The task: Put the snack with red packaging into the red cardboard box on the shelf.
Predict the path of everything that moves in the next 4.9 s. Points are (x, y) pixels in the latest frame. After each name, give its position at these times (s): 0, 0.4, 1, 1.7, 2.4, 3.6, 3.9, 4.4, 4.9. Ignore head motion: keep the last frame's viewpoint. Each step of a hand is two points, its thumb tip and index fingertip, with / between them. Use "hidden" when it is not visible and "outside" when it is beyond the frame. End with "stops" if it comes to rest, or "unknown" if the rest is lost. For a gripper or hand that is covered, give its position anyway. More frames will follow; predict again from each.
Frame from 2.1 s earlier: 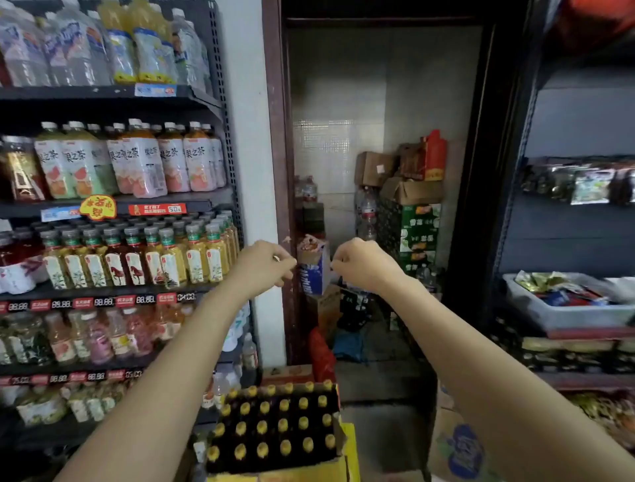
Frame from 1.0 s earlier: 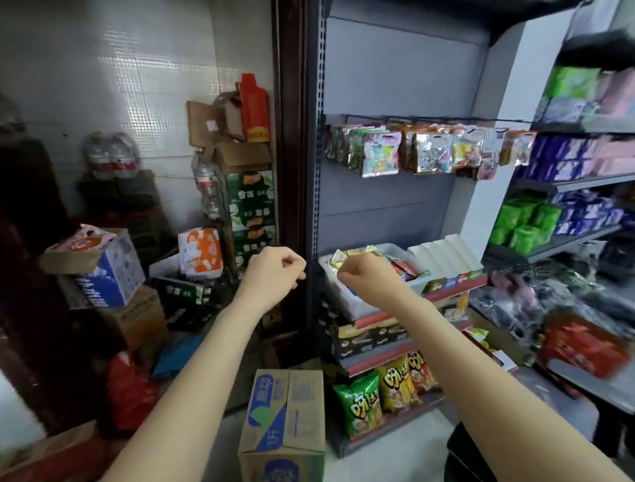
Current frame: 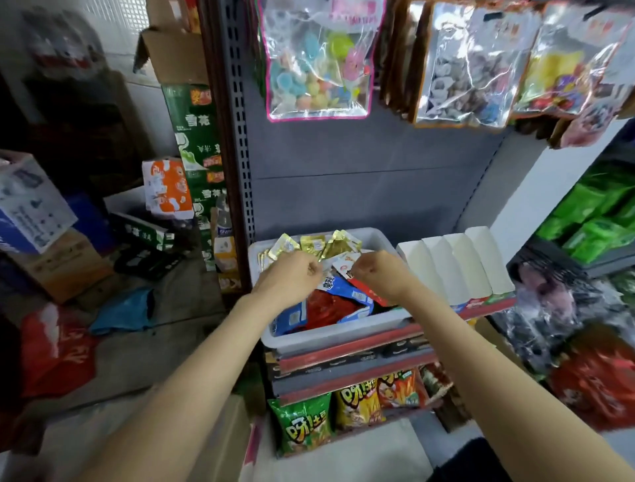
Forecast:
red snack packet: (355, 275) (355, 275) (368, 280) (360, 264) (514, 280) (469, 250) (461, 254) (457, 252) (456, 250)
left hand: (324, 268)/(323, 273) (343, 248)/(344, 255) (355, 254)/(339, 261) (345, 248)/(346, 251) (496, 260)/(498, 266) (456, 241)/(454, 232) (448, 239)/(449, 229) (452, 237)/(449, 229) (448, 234)/(444, 224)
right hand: (355, 262)/(360, 276) (385, 243)/(388, 256) (384, 245)/(376, 246) (377, 275)/(366, 260) (501, 272)/(502, 266) (471, 241)/(468, 237) (471, 229)/(465, 230) (461, 226)/(456, 228) (460, 224)/(451, 226)

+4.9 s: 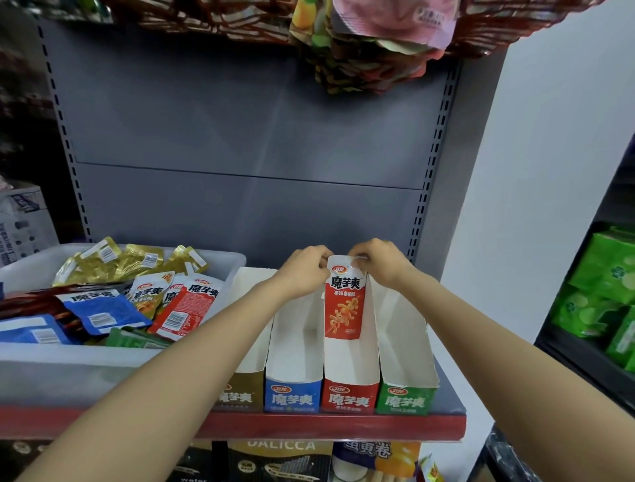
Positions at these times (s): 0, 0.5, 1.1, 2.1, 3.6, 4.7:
red snack packet: (189, 307) (189, 307) (189, 307) (163, 253) (347, 306) (331, 312)
left hand: (328, 266)/(331, 254) (324, 268)/(328, 250) (152, 270)/(162, 270) (117, 252)/(128, 259) (332, 269)/(331, 262) (96, 303)/(132, 297)
right hand: (355, 258)/(349, 262) (351, 261)/(347, 254) (228, 278)/(221, 262) (190, 257)/(172, 236) (359, 268)/(357, 269) (138, 318)/(157, 291)

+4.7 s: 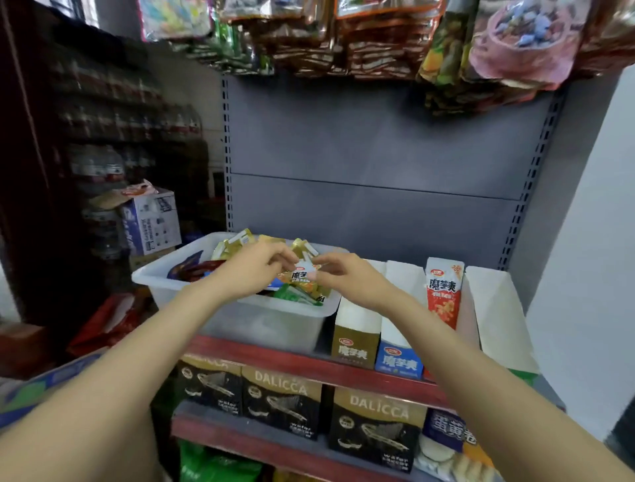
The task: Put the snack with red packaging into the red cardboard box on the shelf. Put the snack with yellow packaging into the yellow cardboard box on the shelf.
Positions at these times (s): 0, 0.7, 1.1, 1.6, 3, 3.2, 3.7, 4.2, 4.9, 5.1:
yellow snack packet: (306, 278) (323, 269) (339, 251) (389, 249) (364, 278) (363, 282) stops
green snack packet: (296, 294) (296, 294) (296, 294) (296, 294) (296, 294) (296, 294) (296, 294) (296, 294) (307, 263) (312, 263)
left hand: (276, 265)/(296, 265) (290, 265)/(288, 268) (331, 217)/(336, 239) (376, 261)/(376, 238) (359, 242)/(365, 243) (354, 246)/(363, 246) (357, 248)/(362, 246) (326, 241)/(333, 235) (283, 237)/(290, 276) (304, 234)/(312, 257)
right hand: (305, 277)/(309, 263) (326, 244)/(328, 252) (341, 240)/(345, 248) (400, 254)/(417, 217) (379, 248)/(380, 253) (383, 250)/(378, 251) (381, 253)/(377, 254) (354, 257)/(348, 250) (322, 241)/(316, 243) (321, 250)/(313, 247)

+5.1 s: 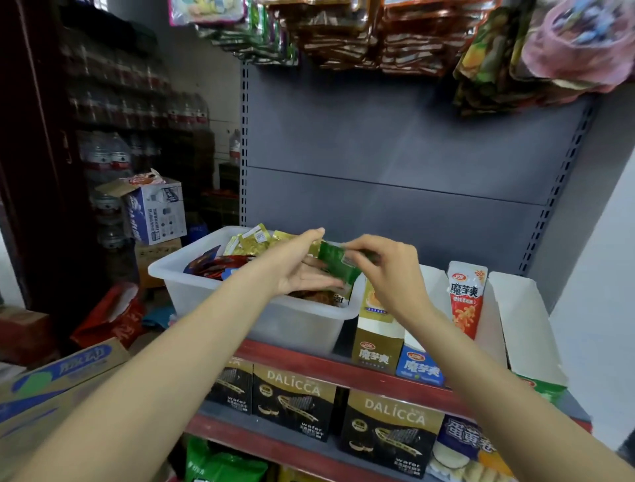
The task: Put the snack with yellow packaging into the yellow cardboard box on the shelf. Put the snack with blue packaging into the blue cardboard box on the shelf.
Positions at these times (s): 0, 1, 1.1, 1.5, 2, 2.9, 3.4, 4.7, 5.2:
green snack packet: (338, 263) (535, 261) (551, 262) (543, 263) (524, 281) (508, 303) (512, 293) stops
blue snack packet: (272, 273) (272, 273) (272, 273) (272, 273) (272, 273) (272, 273) (272, 273) (310, 238) (422, 266)
left hand: (330, 233)/(335, 257) (507, 258)/(501, 253) (524, 257)/(520, 255) (516, 257)/(516, 254) (505, 261)/(504, 255) (497, 269)/(500, 267) (490, 261)/(492, 253) (294, 242)/(285, 260) (409, 256)/(403, 252)
right hand: (348, 251)/(339, 247) (539, 266)/(539, 247) (555, 266)/(556, 250) (548, 268)/(554, 259) (530, 272)/(536, 263) (520, 273)/(516, 272) (502, 270)/(493, 262) (340, 234)/(333, 230) (431, 266)/(435, 237)

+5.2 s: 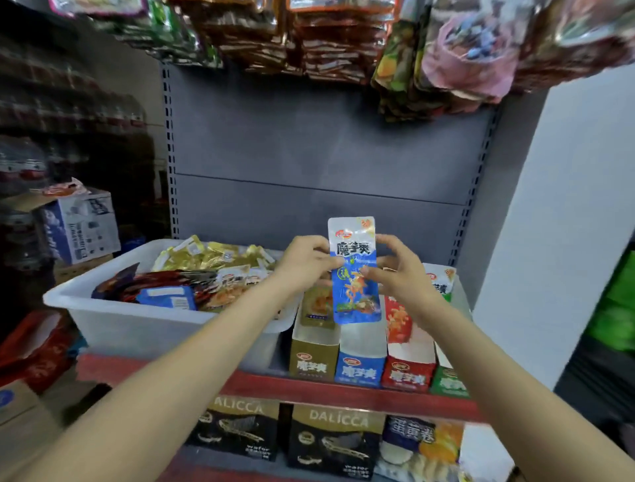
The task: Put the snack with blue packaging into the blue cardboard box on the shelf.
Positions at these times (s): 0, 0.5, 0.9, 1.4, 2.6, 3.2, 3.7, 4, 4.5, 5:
blue snack packet: (354, 270) (368, 260) (361, 288) (360, 295) (360, 294) (352, 298) stops
blue snack packet: (167, 298) (167, 298) (167, 298) (167, 298) (167, 298) (167, 298) (165, 300) (171, 295) (259, 259) (357, 265)
left hand: (340, 261)/(334, 258) (359, 248)/(351, 244) (348, 261)/(355, 241) (349, 258)/(350, 258) (347, 251)/(350, 252) (270, 251)/(272, 251) (152, 288)/(163, 279) (161, 282)/(161, 280) (262, 250)/(266, 264) (346, 282)/(335, 239)
right hand: (360, 270)/(363, 241) (377, 253)/(377, 258) (373, 264)/(374, 265) (378, 262)/(372, 263) (375, 261)/(369, 262) (291, 268)/(282, 265) (181, 285)/(174, 290) (194, 265)/(190, 270) (270, 242)/(273, 257) (364, 269)/(377, 229)

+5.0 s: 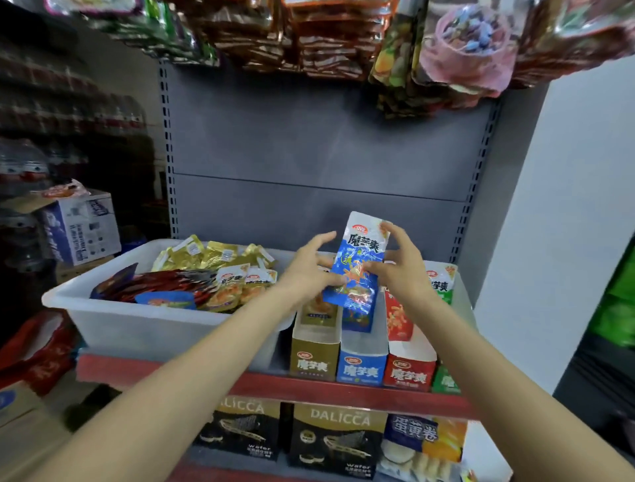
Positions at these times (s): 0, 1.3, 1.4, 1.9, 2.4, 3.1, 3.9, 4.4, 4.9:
blue snack packet: (357, 262) (362, 298) (361, 297) (354, 303) stops
blue snack packet: (166, 300) (166, 300) (166, 300) (166, 300) (167, 296) (204, 289) (255, 234) (354, 254) (363, 277)
left hand: (346, 280)/(335, 237) (348, 256)/(352, 256) (348, 254)/(351, 255) (311, 247)/(315, 242) (159, 284)/(165, 286) (189, 268)/(185, 276) (239, 262)/(216, 233) (340, 245)/(337, 235) (361, 248)/(366, 242)
right hand: (365, 266)/(378, 226) (376, 265)/(370, 263) (376, 262)/(370, 260) (334, 265)/(323, 260) (167, 293)/(169, 298) (219, 264)/(215, 269) (304, 218)/(293, 224) (370, 259)/(364, 255) (372, 275)/(373, 273)

